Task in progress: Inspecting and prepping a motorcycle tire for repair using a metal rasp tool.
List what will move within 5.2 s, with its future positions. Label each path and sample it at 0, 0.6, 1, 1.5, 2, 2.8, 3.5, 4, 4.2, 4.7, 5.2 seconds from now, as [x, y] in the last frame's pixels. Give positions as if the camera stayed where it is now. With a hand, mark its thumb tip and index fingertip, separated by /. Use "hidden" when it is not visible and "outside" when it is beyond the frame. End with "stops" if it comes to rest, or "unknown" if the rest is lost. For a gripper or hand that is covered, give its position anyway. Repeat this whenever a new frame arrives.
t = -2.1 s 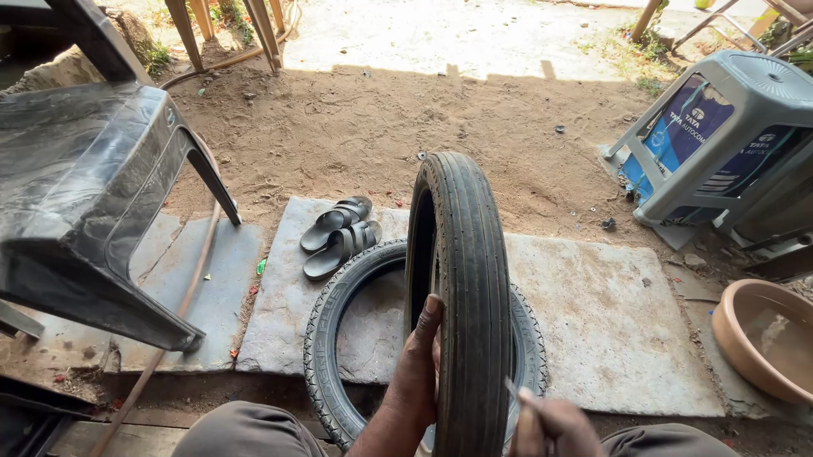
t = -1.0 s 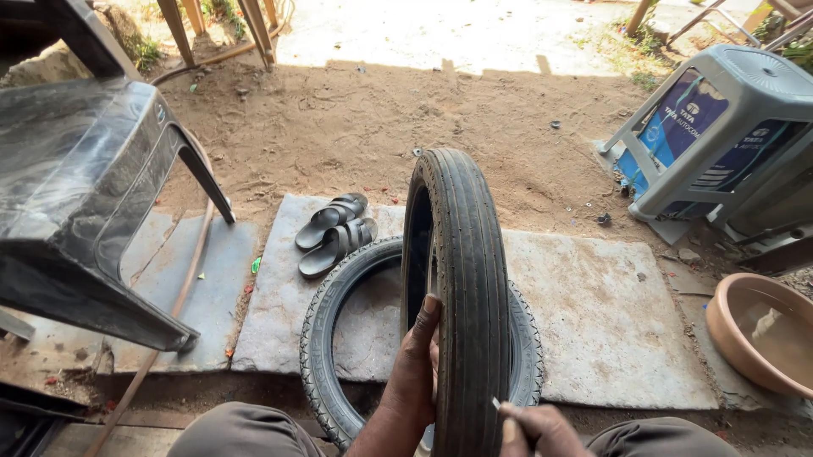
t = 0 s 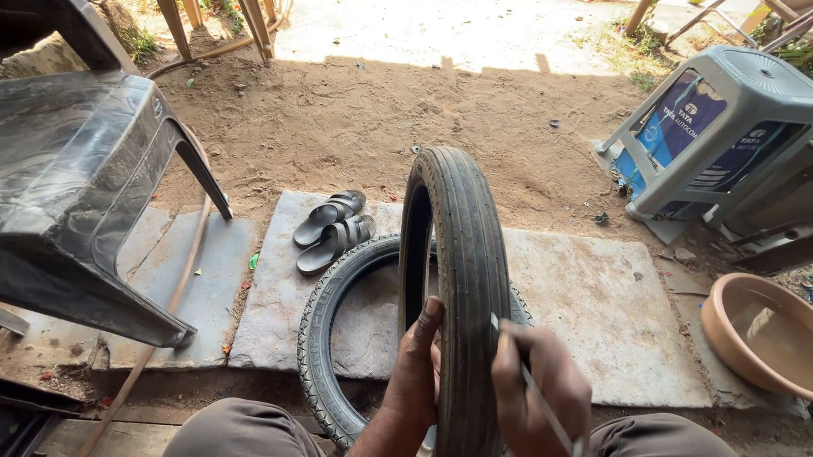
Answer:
thin bent metal rasp tool: [537, 394] [554, 362] [534, 349] [510, 423] [537, 311] [537, 419] [545, 399] [552, 382] [549, 352] [504, 392] [503, 393]
left hand: [429, 304]/[469, 316] [427, 304]/[469, 311] [423, 302]/[462, 311] [417, 307]/[458, 312] [419, 303]/[461, 306] [422, 304]/[464, 309] [421, 302]/[462, 308] [423, 307]/[463, 305] [422, 307]/[456, 303] [379, 352]/[370, 348] [382, 361]/[382, 356]
right hand: [510, 366]/[511, 363] [518, 326]/[513, 314] [505, 307]/[504, 302] [512, 421]/[504, 410] [504, 283]/[497, 281] [530, 417]/[529, 402] unknown

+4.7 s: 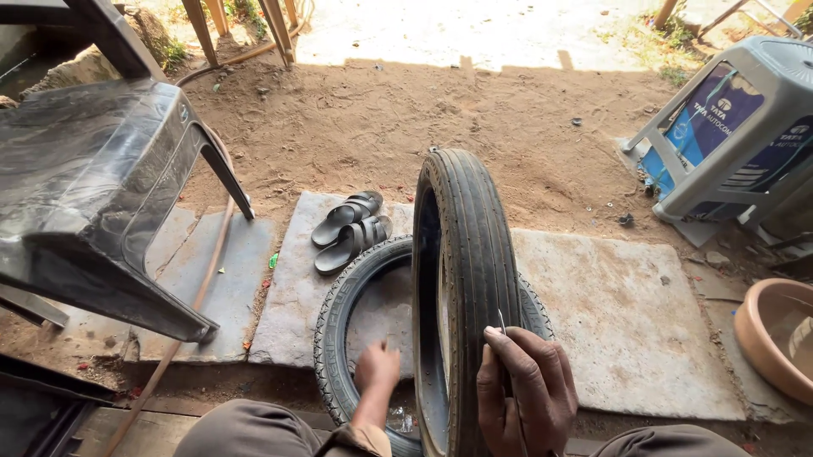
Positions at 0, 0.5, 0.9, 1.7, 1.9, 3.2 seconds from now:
worn ribbed motorcycle tire: [469, 301] [472, 298] [474, 299] [483, 285] [485, 286] [478, 311]
thin bent metal rasp tool: [514, 391] [514, 392] [515, 391] [503, 384] [504, 387] [544, 399]
left hand: [394, 351]/[386, 346] [398, 359]/[398, 355] [394, 362]/[394, 359] [391, 362]/[385, 358] [392, 365]/[384, 360] [397, 315]/[398, 308]
right hand: [488, 346]/[492, 331] [488, 361]/[495, 346] [489, 362]/[496, 347] [491, 360]/[500, 356] [487, 363]/[495, 359] [510, 363]/[532, 340]

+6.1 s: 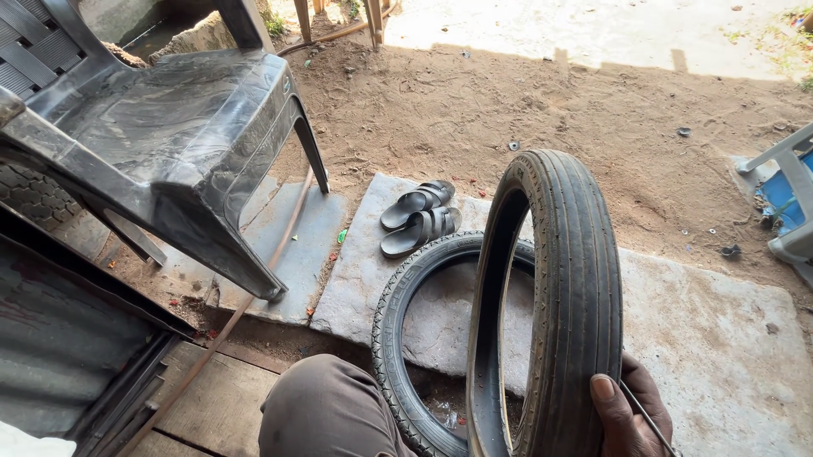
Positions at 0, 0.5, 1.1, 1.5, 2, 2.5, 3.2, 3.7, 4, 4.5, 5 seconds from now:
thin bent metal rasp tool: [645, 418] [643, 415] [640, 413] [622, 410] [633, 414] [635, 415] [706, 351] [675, 259] [672, 255] [698, 304] [688, 273]
small lit cigarette: hidden [435, 203] [393, 233] hidden hidden hidden hidden hidden hidden hidden hidden
left hand: outside/[526, 426] [436, 225]/[430, 194] [388, 220]/[390, 208] [422, 272]/[421, 271] [456, 342]/[460, 341] [487, 305]/[488, 303] [492, 286]/[555, 318] [509, 301]/[552, 346] [515, 302]/[562, 321] [535, 315]/[566, 324] [529, 309]/[561, 320]
right hand: [604, 374]/[602, 351] [603, 376]/[604, 355] [600, 376]/[600, 354] [584, 378]/[583, 349] [591, 378]/[587, 349] [575, 385]/[619, 346] [666, 322]/[651, 302] [631, 246]/[611, 248] [624, 245]/[611, 247] [638, 286]/[620, 288] [628, 259]/[611, 260]

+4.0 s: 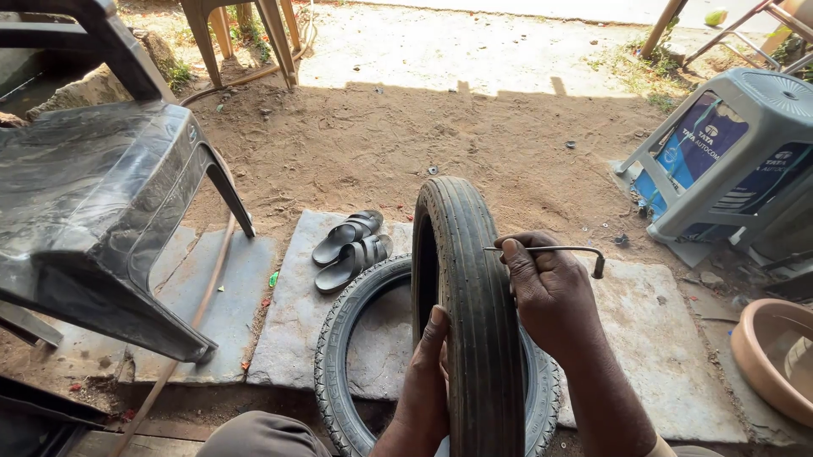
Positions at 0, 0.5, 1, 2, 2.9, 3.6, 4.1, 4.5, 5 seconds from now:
thin bent metal rasp tool: [546, 249] [570, 286] [561, 262] [566, 341] [559, 274] [573, 301] [557, 299] [581, 358] [562, 310]
left hand: [432, 313]/[478, 323] [448, 320]/[481, 324] [444, 316]/[478, 322] [446, 320]/[482, 322] [449, 317]/[481, 325] [450, 320]/[483, 321] stops
right hand: [509, 246]/[502, 249] [524, 279]/[514, 284] [514, 258]/[504, 260] [524, 315]/[515, 309] [513, 264]/[507, 262] [526, 285]/[520, 282] [516, 279]/[516, 278] [535, 326]/[529, 320] [520, 286]/[518, 282]

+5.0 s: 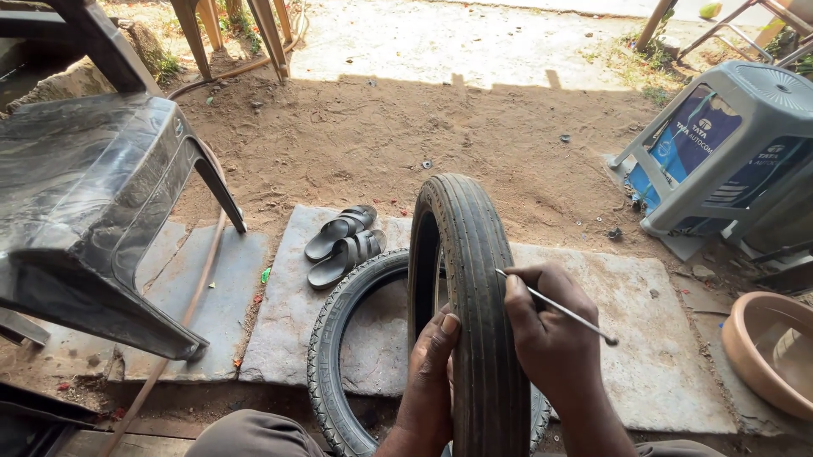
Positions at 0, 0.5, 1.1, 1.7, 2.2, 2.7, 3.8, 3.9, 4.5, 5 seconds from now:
thin bent metal rasp tool: [556, 306] [582, 373] [551, 273] [560, 292] [561, 338] [557, 289] [551, 293] [547, 300] [557, 324] [550, 368]
right hand: [514, 282]/[511, 278] [534, 335]/[530, 326] [508, 259]/[502, 260] [517, 275]/[510, 273] [518, 307]/[518, 300] [514, 268]/[508, 267] [508, 274]/[503, 272] [506, 276]/[503, 274] [517, 294]/[513, 291] [513, 325]/[514, 318]

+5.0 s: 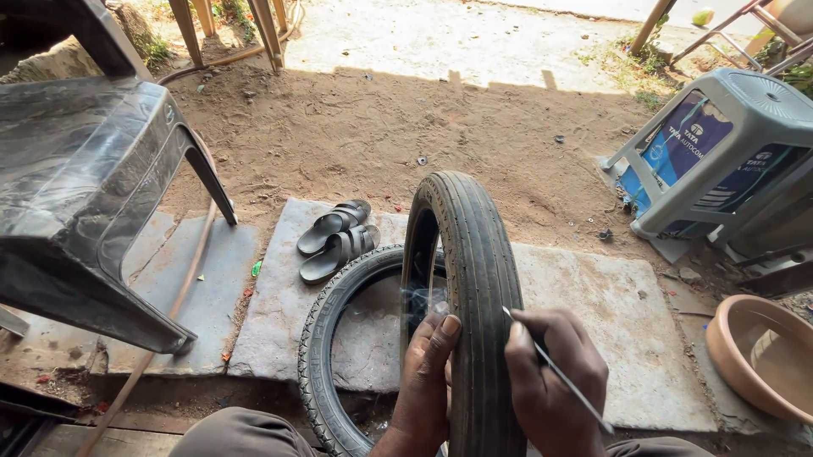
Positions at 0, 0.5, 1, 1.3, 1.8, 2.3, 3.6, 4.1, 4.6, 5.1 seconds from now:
thin bent metal rasp tool: [558, 371] [513, 379] [511, 393] [507, 394] [507, 393] [512, 390] [518, 394] [519, 391] stops
left hand: [447, 320]/[466, 311] [429, 313]/[453, 310] [373, 367]/[370, 358] [380, 370]/[378, 357] [376, 367]/[377, 364] [376, 344]/[374, 342] outside unknown
right hand: [520, 326]/[521, 319] [503, 360]/[505, 342] [494, 362]/[502, 349] [486, 363]/[496, 350] [484, 364]/[494, 350] [488, 361]/[495, 346] [493, 358]/[499, 344] stops

